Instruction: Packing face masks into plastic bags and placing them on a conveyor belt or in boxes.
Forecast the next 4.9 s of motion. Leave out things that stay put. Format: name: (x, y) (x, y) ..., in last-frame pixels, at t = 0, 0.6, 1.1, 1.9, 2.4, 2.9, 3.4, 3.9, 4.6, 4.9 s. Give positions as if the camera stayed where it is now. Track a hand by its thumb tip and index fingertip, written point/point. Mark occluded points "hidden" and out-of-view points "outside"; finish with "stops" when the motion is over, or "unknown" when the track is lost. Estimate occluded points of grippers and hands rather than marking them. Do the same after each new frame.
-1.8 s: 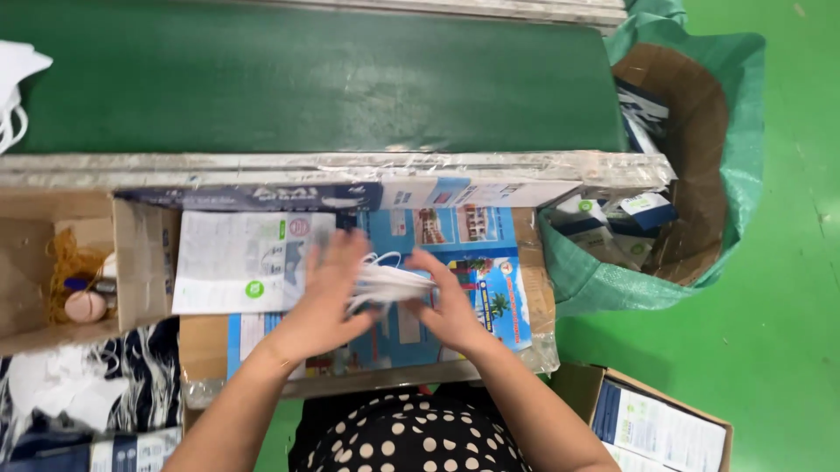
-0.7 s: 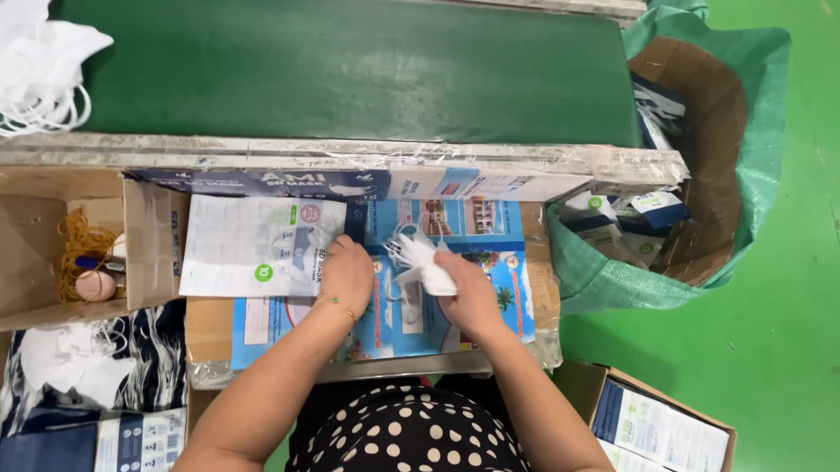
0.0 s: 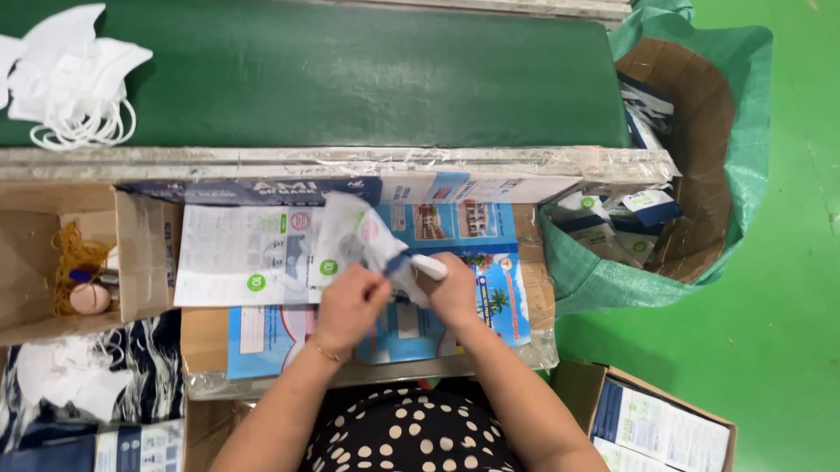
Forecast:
white and navy plastic mask bag: (361, 246) (368, 305) (375, 332) (581, 60) stops
stack of white face masks: (76, 72) (76, 72) (76, 72) (88, 53) (104, 36) (386, 259) (406, 296) (409, 287) (430, 273) (406, 314)
left hand: (388, 286)/(379, 285) (382, 271)/(381, 271) (392, 303)/(391, 293) (167, 98)/(127, 26) (155, 65)/(160, 42) (341, 272)/(355, 240) (388, 316)/(396, 262) (395, 302)/(400, 249) (351, 261)/(346, 244) (349, 258)/(339, 259)
right hand: (413, 277)/(420, 265) (401, 322)/(398, 312) (410, 314)/(410, 294) (440, 281)/(442, 270) (434, 283)/(434, 275) (446, 265)/(428, 222) (394, 329)/(412, 260) (406, 307)/(408, 276) (458, 284)/(450, 257) (423, 314)/(420, 297)

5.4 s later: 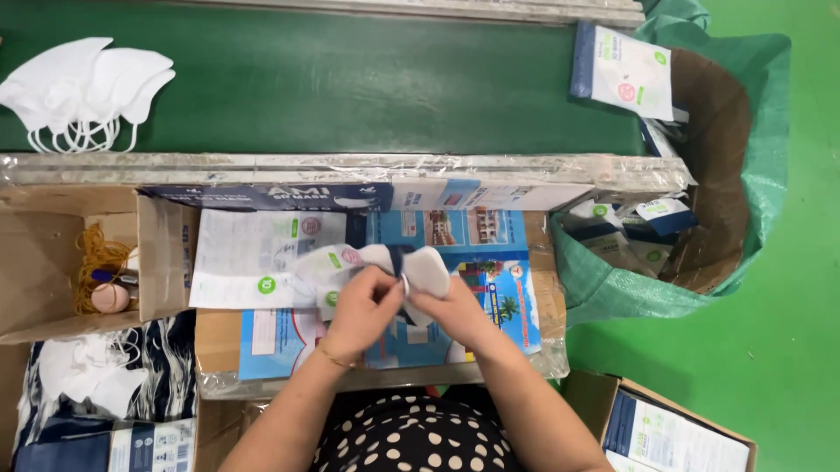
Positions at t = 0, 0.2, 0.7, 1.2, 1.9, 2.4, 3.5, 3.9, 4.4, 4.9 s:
stack of white face masks: (420, 275) (412, 295) hidden hidden hidden hidden hidden hidden hidden hidden
white and navy plastic mask bag: (348, 278) (374, 296) (386, 308) (391, 329) (588, 69) stops
stack of white face masks: (89, 85) (89, 85) (89, 85) (89, 85) (108, 71) (321, 181) (423, 279) (481, 300) (430, 274) (434, 265)
left hand: (398, 291)/(391, 292) (382, 270)/(378, 264) (384, 277)/(377, 266) (399, 304)/(393, 299) (152, 111)/(94, 63) (303, 217)/(312, 206) (404, 295)/(419, 245) (358, 272)/(355, 250) (359, 272)/(356, 263) (361, 262)/(352, 253)
right hand: (416, 292)/(415, 273) (412, 315)/(402, 296) (407, 319)/(411, 293) (413, 305)/(412, 298) (442, 280)/(443, 274) (433, 274)/(431, 246) (414, 302)/(419, 273) (482, 292)/(480, 276) (454, 275)/(447, 271) (452, 291)/(445, 258)

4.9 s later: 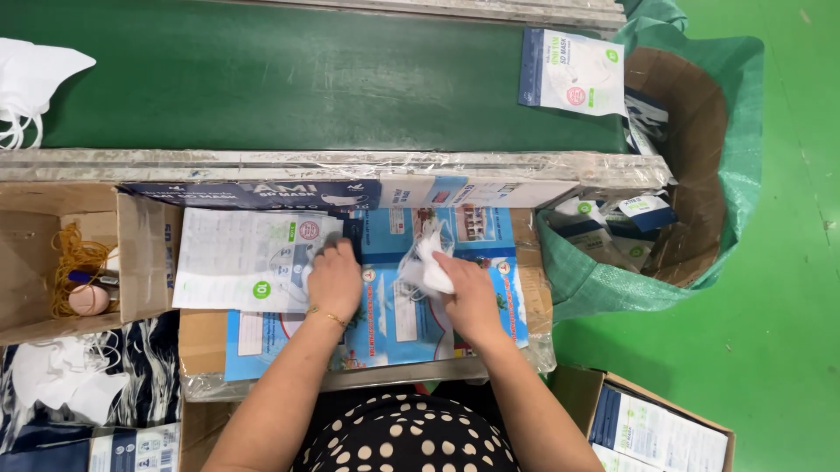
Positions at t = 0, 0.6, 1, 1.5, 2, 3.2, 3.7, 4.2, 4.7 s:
stack of white face masks: (428, 262) (409, 290) (408, 287) hidden hidden hidden hidden hidden hidden
white and navy plastic mask bag: (266, 260) (341, 251) (369, 291) (377, 310) (381, 333) (619, 106) stops
stack of white face masks: (37, 79) (37, 79) (37, 79) (37, 79) (37, 79) (351, 223) (374, 250) (386, 266) (396, 287)
left hand: (353, 261)/(343, 252) (391, 300)/(378, 290) (379, 275)/(373, 263) (368, 271)/(366, 266) (387, 300)/(382, 296) (325, 252)/(340, 238) (360, 269)/(372, 260) (368, 299)/(377, 281) (374, 303)/(337, 231)
right hand: (444, 290)/(437, 256) (415, 281)/(419, 271) (402, 313)/(398, 309) (398, 322)/(401, 295) (403, 307)/(399, 299) (439, 263)/(411, 237) (428, 291)/(421, 265) (418, 296)/(438, 258) (430, 299)/(435, 280)

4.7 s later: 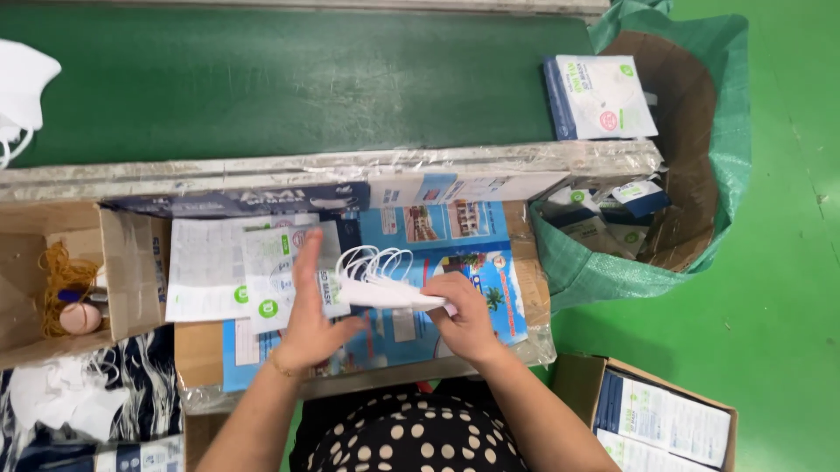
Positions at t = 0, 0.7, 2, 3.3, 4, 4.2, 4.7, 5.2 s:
stack of white face masks: (387, 291) (411, 292) (407, 281) hidden hidden hidden hidden hidden
white and navy plastic mask bag: (299, 273) (299, 273) (340, 286) (376, 319) (377, 333) (374, 328) (587, 107) (587, 107)
stack of white face masks: (24, 89) (24, 89) (24, 89) (24, 89) (24, 89) (24, 89) (102, 101) (109, 98)
left hand: (367, 308)/(326, 238) (386, 307)/(400, 268) (392, 291)/(387, 293) (374, 290)/(366, 285) (388, 312)/(385, 303) (373, 298)/(369, 292) (190, 126)/(117, 74) (171, 127)/(110, 102)
right hand: (425, 300)/(428, 281) (413, 312)/(409, 292) (408, 304)/(402, 294) (406, 323)/(408, 299) (404, 312)/(400, 305) (412, 308)/(413, 305) (448, 271)/(449, 262) (443, 272)/(442, 266)

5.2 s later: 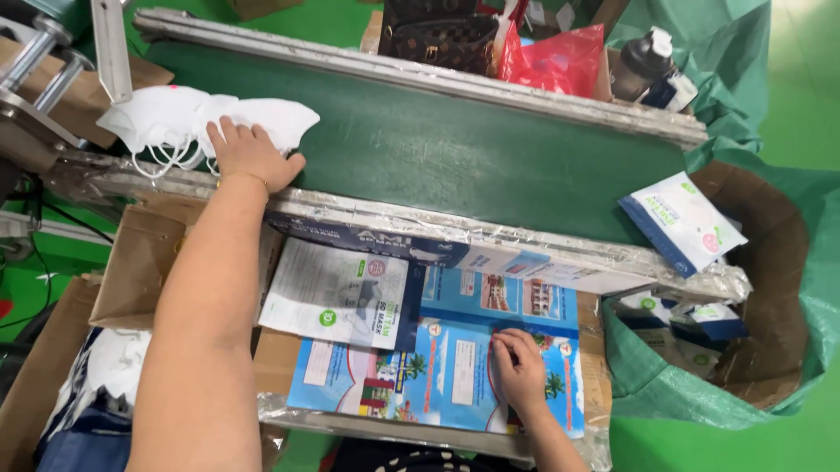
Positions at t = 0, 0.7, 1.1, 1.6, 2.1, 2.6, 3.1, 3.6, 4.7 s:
stack of white face masks: (262, 127) (364, 133) (452, 313) (466, 341) (465, 362) (500, 341) (488, 354) (459, 343) (438, 413)
white and navy plastic mask bag: (341, 296) (341, 296) (341, 296) (341, 296) (341, 296) (341, 296) (341, 296) (341, 296) (357, 306)
left hand: (291, 156)/(250, 125) (340, 171)/(343, 150) (429, 335)/(443, 307) (442, 351)/(462, 316) (419, 348)/(433, 315) (364, 243)/(367, 215) (300, 151)/(272, 148) (424, 322)/(422, 309) (403, 314)/(399, 306)
right hand: (497, 343)/(497, 337) (493, 340)/(492, 333) (467, 335)/(465, 307) (450, 355)/(457, 331) (472, 372)/(466, 357) (515, 361)/(508, 326) (490, 368)/(496, 342) (466, 358)/(468, 325) (460, 412)/(453, 391)

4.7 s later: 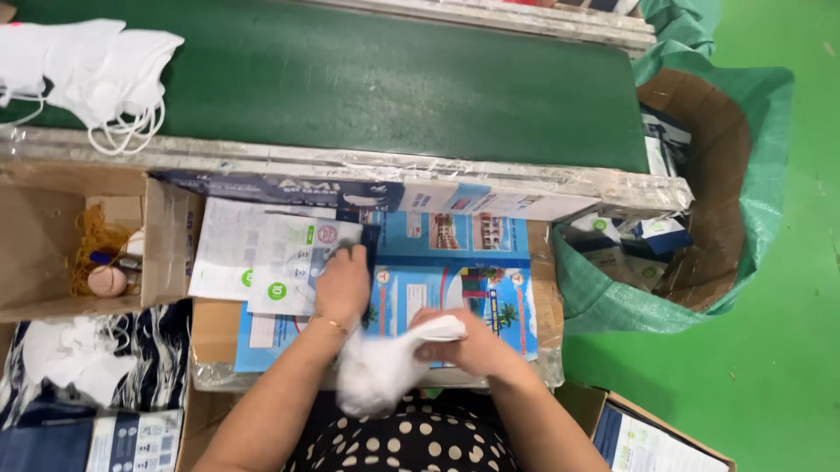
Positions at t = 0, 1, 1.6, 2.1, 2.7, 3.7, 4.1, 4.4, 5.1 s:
white and navy plastic mask bag: (308, 265) (379, 327) (335, 358) (449, 219) (623, 91) stops
stack of white face masks: (112, 72) (112, 72) (112, 72) (112, 72) (133, 65) (391, 289) (376, 286) (386, 292) (408, 293)
left hand: (362, 268)/(357, 259) (394, 293)/(392, 290) (395, 307)/(387, 300) (309, 201)/(278, 160) (171, 93)/(168, 88) (371, 299)/(387, 278) (350, 298)/(370, 261) (358, 309)/(376, 279) (387, 324)/(391, 257)
right hand: (421, 353)/(413, 334) (413, 339)/(406, 331) (409, 320)/(410, 294) (492, 254)/(475, 255) (460, 286)/(454, 282) (468, 280)/(425, 259) (426, 284)/(380, 286) (418, 287)/(403, 279) (416, 315)/(427, 275)

